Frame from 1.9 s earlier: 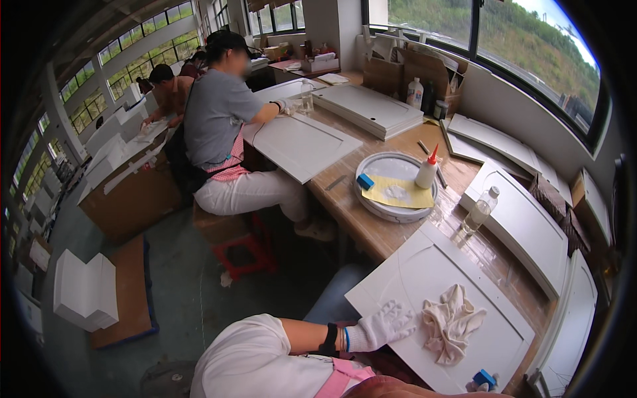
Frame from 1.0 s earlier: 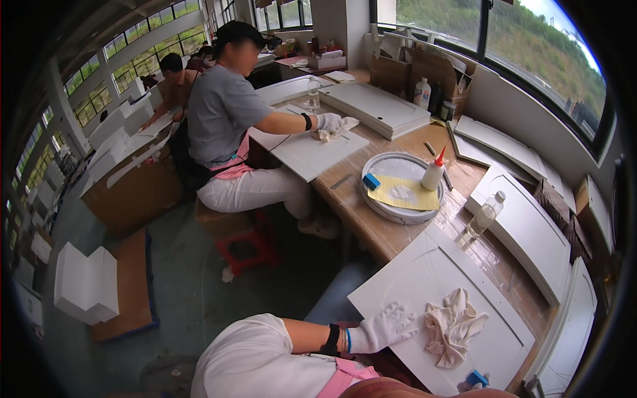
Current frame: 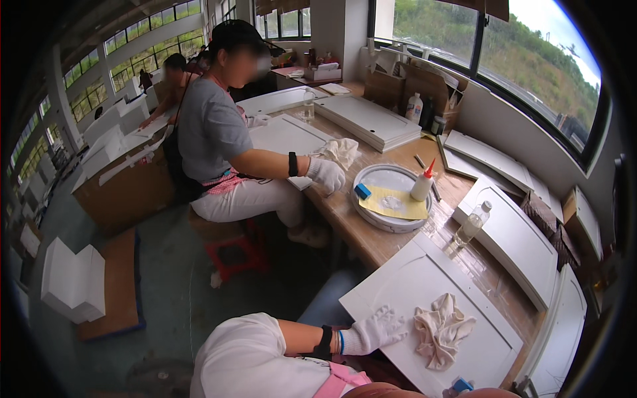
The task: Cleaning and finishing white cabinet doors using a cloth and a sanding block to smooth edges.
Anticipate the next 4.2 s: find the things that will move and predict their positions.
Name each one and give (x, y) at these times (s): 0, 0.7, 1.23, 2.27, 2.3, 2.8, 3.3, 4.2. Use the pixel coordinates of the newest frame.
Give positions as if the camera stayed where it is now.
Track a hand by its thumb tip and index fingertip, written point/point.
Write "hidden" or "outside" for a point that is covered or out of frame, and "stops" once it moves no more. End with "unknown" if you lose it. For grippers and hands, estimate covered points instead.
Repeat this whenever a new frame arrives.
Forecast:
blue block: (462, 386) (469, 395) outside outside outside outside outside outside
right hand: (464, 392)/(469, 380) (470, 390)/(471, 382) outside outside outside outside outside outside

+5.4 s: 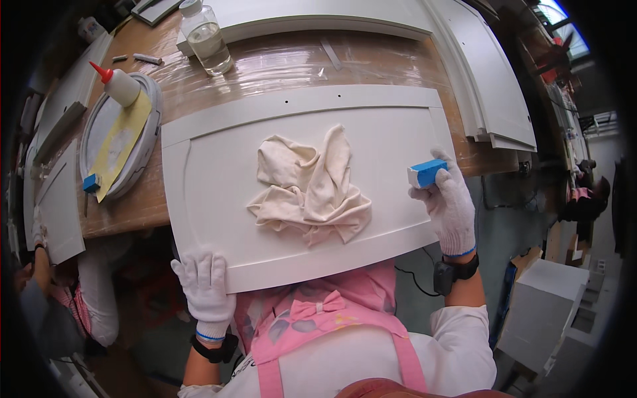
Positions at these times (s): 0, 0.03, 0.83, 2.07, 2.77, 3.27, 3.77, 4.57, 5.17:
white cabinet door: (307, 184) (307, 184) (324, 196) (326, 198) (326, 196) (326, 196) (326, 196) (326, 178) (310, 167)
blue block: (428, 173) (422, 166) (363, 96) (348, 86) (345, 87) (342, 87) (345, 87) (361, 79) (304, 183)
left hand: (219, 277)/(217, 258) (215, 276)/(211, 258) (201, 285)/(203, 262) (201, 285)/(204, 264) (199, 284)/(204, 264) (201, 285)/(203, 264) (201, 285)/(203, 264) (196, 278)/(209, 261) (172, 280)/(203, 248)
right hand: (444, 175)/(434, 156) (437, 163)/(423, 148) (372, 82)/(370, 87) (344, 90)/(347, 69) (343, 91)/(344, 70) (342, 91)/(341, 69) (343, 91)/(342, 70) (363, 76)/(362, 54) (309, 176)/(306, 151)

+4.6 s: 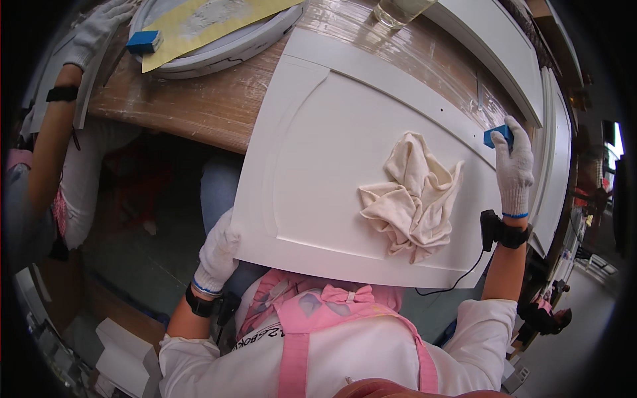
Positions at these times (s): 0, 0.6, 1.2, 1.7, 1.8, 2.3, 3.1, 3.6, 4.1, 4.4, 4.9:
white cabinet door: (378, 171) (366, 185) (381, 175) (391, 189) (395, 191) (390, 187) (386, 184) (391, 185) (399, 185) (399, 187) (394, 205)
cream cloth: (413, 197) (413, 197) (413, 197) (413, 197) (413, 197) (458, 181) (475, 160) (384, 165) (367, 115) (386, 194) (406, 233)
blue block: (498, 136) (440, 207) (309, 51) (273, 1) stops
left hand: (230, 229)/(244, 208) (204, 227)/(252, 195) (237, 230)/(255, 198) (235, 235)/(254, 203) (236, 233)/(256, 203) (230, 227)/(248, 202) (229, 229)/(242, 202) (223, 224)/(243, 201) (226, 222)/(243, 199) (230, 222)/(244, 195) (259, 240)/(267, 241)
right hand: (497, 133)/(507, 117) (452, 205)/(448, 173) (319, 65)/(329, 37) (294, 17)/outside (358, 34)/(378, 8) (474, 144)/(480, 134) (462, 130)/(465, 127) (363, 142)/(368, 139) (319, 147)/(307, 118) (399, 178)/(375, 152) (452, 65)/(453, 74)

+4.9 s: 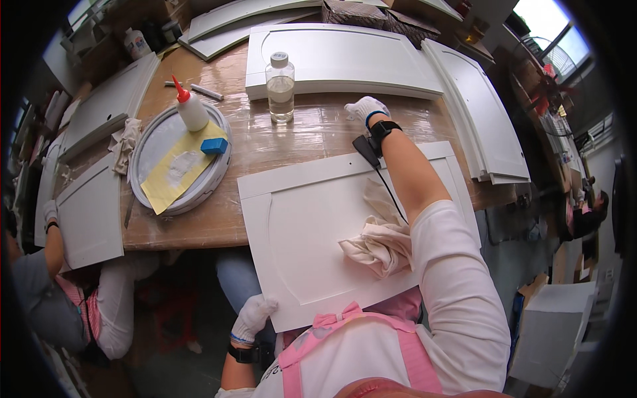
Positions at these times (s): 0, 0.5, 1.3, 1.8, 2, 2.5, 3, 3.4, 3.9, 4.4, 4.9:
cream cloth: (380, 239) (380, 239) (380, 239) (380, 239) (380, 239) (380, 239) (380, 239) (380, 239) (380, 239) (393, 149) (343, 157)
thin metal blade: hidden hidden (360, 151) (344, 154) (347, 157) (346, 158) (378, 149) (423, 144) (369, 123) stops
left hand: (273, 299)/(282, 301) (276, 299)/(284, 300) (275, 292)/(283, 284) stops
right hand: (347, 108)/(355, 112) (363, 114)/(367, 117) (364, 161)/(371, 156) (345, 170)/(347, 149) (350, 167)/(354, 150) (351, 167)/(355, 156) (371, 156)/(376, 142) (414, 155)/(420, 150) (352, 208)/(345, 173) (381, 151)/(394, 131) (346, 164)/(340, 140)

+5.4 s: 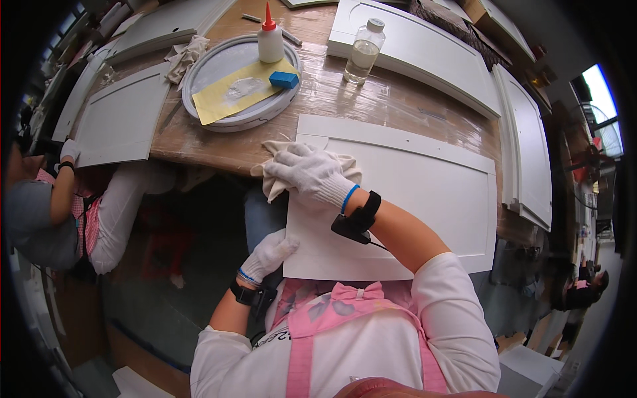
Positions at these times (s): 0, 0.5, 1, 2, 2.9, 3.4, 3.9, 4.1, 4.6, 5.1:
white cabinet door: (394, 202) (388, 204) (385, 206) (393, 211) (384, 211) (392, 208) (382, 208) (382, 208) (384, 207) (388, 208)
cream cloth: (294, 169) (365, 131) (420, 218) (399, 217) stops
thin metal blade: hidden hidden hidden hidden (434, 110) (492, 153) (482, 154) (492, 159) (473, 150) (491, 160)
left hand: (295, 239)/(305, 235) (262, 241)/(304, 237) (255, 234)/(303, 232) (302, 256)/(317, 255) (290, 249)/(302, 258) (300, 247)/(304, 254) (287, 252)/(293, 250) (285, 251)/(292, 250) (289, 253)/(290, 255) (292, 250)/(295, 256)
right hand: (285, 183)/(271, 169) (351, 145)/(358, 116) (418, 219)/(405, 203) (439, 117)/(435, 112) (439, 119)/(439, 116) (489, 157)/(492, 159) (482, 164)/(482, 156) (489, 164)/(489, 160) (475, 158)/(475, 154) (485, 167)/(487, 163)

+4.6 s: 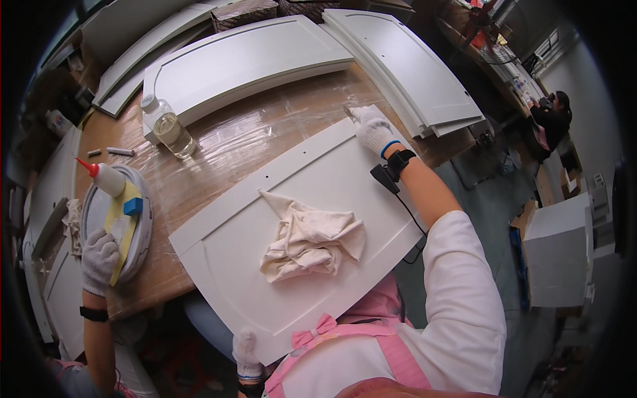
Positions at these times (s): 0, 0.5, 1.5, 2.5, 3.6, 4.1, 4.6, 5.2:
white cabinet door: (301, 233) (303, 232) (301, 251) (300, 247) (290, 250) (291, 247) (298, 243) (300, 241)
thin metal blade: (348, 111) (374, 106) (239, 173) (184, 228) (180, 226) (191, 207) (207, 195) (217, 147)
left hand: (249, 331)/(253, 331) (248, 329)/(256, 330) (265, 321)/(270, 304) (265, 321)/(266, 297) (265, 323)/(265, 297) (264, 322)/(269, 297) stops
right hand: (356, 117)/(354, 112) (374, 116)/(374, 110) (253, 188)/(249, 176) (199, 235)/(194, 221) (194, 237)/(188, 221) (195, 227)/(191, 214) (216, 213)/(215, 200) (220, 169)/(226, 146)

